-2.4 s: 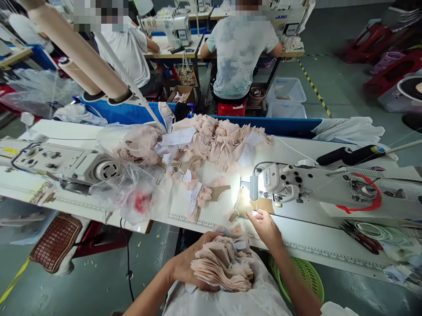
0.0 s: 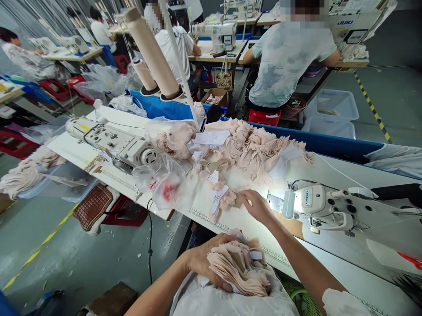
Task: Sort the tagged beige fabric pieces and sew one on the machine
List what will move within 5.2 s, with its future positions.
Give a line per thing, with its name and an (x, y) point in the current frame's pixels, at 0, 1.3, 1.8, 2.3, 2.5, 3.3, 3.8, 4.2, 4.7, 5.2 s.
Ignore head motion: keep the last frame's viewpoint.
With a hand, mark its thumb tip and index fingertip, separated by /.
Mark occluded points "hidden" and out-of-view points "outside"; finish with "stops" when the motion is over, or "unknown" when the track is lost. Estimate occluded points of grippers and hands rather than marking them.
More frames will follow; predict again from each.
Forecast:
thick stack of beige fabric pieces: (238, 268) (235, 267) (237, 272) (240, 274) (240, 272) (233, 265) (229, 262) (213, 254) (200, 245) (213, 251)
small tan fabric bundle: (240, 199) (232, 234) hidden hidden hidden hidden hidden hidden hidden hidden
small tan fabric bundle: (216, 165) (216, 165) (216, 165) (216, 165) (216, 165) (216, 165) (216, 165) (211, 164) (212, 159) (229, 210)
left hand: (226, 306)/(242, 244) (226, 308)/(241, 248) (226, 315)/(242, 252) outside/(240, 248) (218, 315)/(239, 247) (216, 305)/(234, 242) (212, 297)/(230, 239) (196, 293)/(217, 233) (183, 283)/(205, 227) (198, 284)/(220, 231)

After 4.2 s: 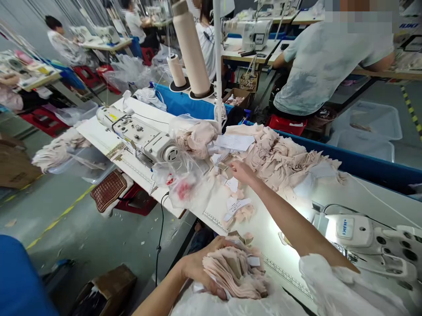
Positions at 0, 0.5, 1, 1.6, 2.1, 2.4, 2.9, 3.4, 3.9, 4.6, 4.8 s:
thick stack of beige fabric pieces: (235, 271) (221, 259) (234, 267) (247, 286) (249, 288) (250, 289) (249, 289) (241, 282) (226, 272) (210, 251) (212, 252)
small tan fabric bundle: (228, 169) (228, 162) (244, 219) (252, 244) hidden hidden hidden hidden hidden hidden hidden
left hand: (217, 312)/(238, 249) (203, 297)/(225, 238) (219, 303)/(240, 246) outside/(251, 261) outside/(253, 266) outside/(253, 266) outside/(250, 265) outside/(242, 259) (201, 304)/(233, 251) (187, 283)/(216, 235) (189, 282)/(217, 234)
right hand: (230, 170)/(228, 169) (232, 166)/(234, 165) (246, 222)/(245, 218) (260, 241)/(249, 240) (261, 255)/(249, 249) (262, 264)/(247, 253) (256, 263)/(242, 251) (246, 259)/(232, 245) (240, 183)/(232, 179) (220, 167)/(221, 158) (220, 169)/(222, 160)

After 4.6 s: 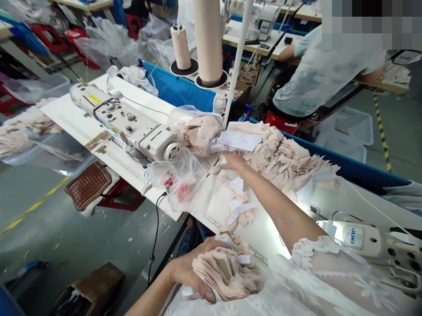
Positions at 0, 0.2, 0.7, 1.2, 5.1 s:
thick stack of beige fabric pieces: (226, 270) (228, 270) (232, 270) (241, 279) outside
small tagged beige fabric bundle: (221, 162) (222, 163) (245, 201) hidden hidden
left hand: (206, 315)/(229, 248) (207, 313)/(230, 247) (216, 314)/(237, 250) outside/(243, 256) outside
right hand: (222, 166)/(223, 157) (223, 168)/(225, 158) (237, 200)/(238, 199) (239, 213)/(236, 207) outside/(373, 278)

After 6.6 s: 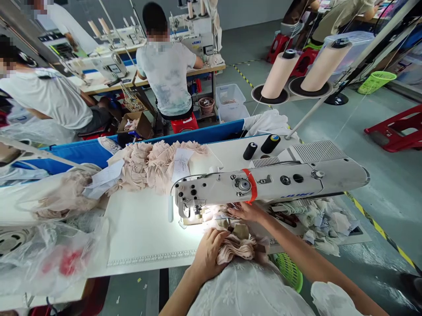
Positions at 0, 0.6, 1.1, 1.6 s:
thick stack of beige fabric pieces: (239, 244) (238, 249) (239, 251) (235, 257)
left hand: (231, 255)/(231, 235) (231, 265)/(234, 248) (229, 262)/(234, 249) (223, 265)/(231, 253)
right hand: (230, 209)/(227, 199) (249, 246)/(251, 233) (253, 254)/(249, 233) (251, 264)/(241, 241)

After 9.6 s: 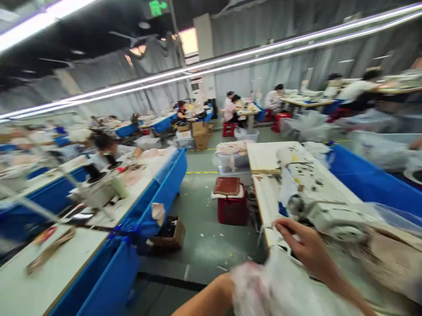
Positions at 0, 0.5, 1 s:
clear plastic bag with red contents: (260, 288) (264, 235) (268, 250)
right hand: (285, 232)/(280, 237) (275, 257)/(269, 264) (278, 253)/(272, 258)

